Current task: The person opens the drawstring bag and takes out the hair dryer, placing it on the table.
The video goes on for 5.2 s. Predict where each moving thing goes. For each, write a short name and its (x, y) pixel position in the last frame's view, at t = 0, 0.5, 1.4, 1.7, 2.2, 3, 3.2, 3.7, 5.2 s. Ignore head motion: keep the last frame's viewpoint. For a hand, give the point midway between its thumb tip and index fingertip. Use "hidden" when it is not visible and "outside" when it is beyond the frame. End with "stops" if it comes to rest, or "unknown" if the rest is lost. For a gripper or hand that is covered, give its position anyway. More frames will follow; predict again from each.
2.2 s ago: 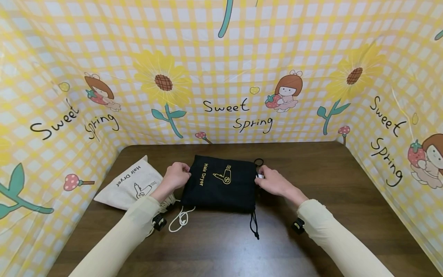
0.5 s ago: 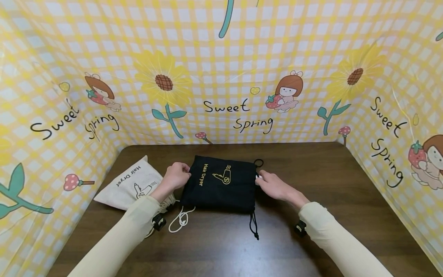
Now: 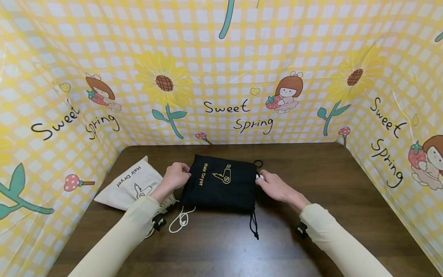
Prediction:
right hand: (250, 179) (252, 179) (256, 180) (257, 180) (259, 181) (262, 181) (262, 181) (264, 181) (269, 180)

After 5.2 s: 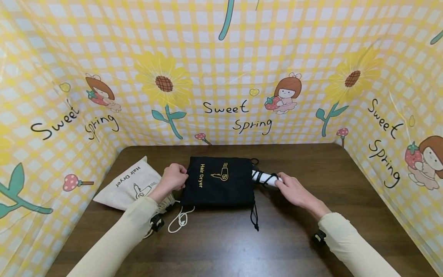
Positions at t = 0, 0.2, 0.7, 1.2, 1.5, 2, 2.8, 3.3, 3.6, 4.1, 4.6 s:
right hand: (268, 181) (268, 181) (270, 181) (271, 181) (272, 181) (274, 182) (276, 183) (277, 182) (278, 182) stops

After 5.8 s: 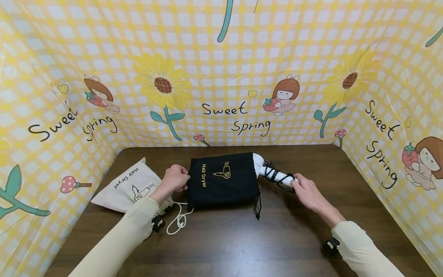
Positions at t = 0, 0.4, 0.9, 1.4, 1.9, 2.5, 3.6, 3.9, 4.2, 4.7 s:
white hair dryer with black cord: (267, 171) (267, 170) (267, 169) (267, 169) (270, 168) (275, 166) (288, 159) stops
left hand: (182, 176) (183, 176) (182, 176) (181, 177) (182, 177) (183, 177) (193, 175) (202, 182) (206, 186) (208, 189)
right hand: (283, 179) (284, 179) (285, 178) (285, 178) (289, 177) (295, 176) (310, 172) stops

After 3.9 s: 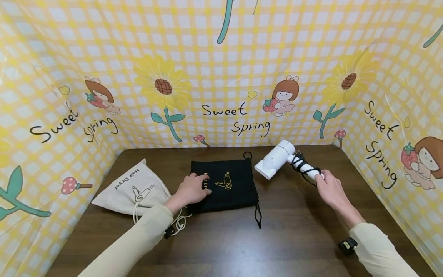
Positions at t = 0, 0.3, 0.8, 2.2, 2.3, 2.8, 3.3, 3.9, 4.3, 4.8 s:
black drawstring bag: (224, 185) (223, 185) (223, 185) (238, 186) (239, 187) (246, 187) (254, 188) (260, 189) (265, 189) (271, 189)
white hair dryer with black cord: (288, 159) (287, 159) (287, 158) (297, 158) (298, 158) (304, 157) (308, 156) (313, 156) (316, 156) (318, 156)
left hand: (203, 183) (206, 186) (208, 190) (220, 191) (221, 190) (227, 191) (235, 191) (241, 192) (244, 192) (248, 192)
right hand: (309, 172) (307, 172) (307, 172) (313, 174) (314, 175) (318, 176) (321, 176) (325, 177) stops

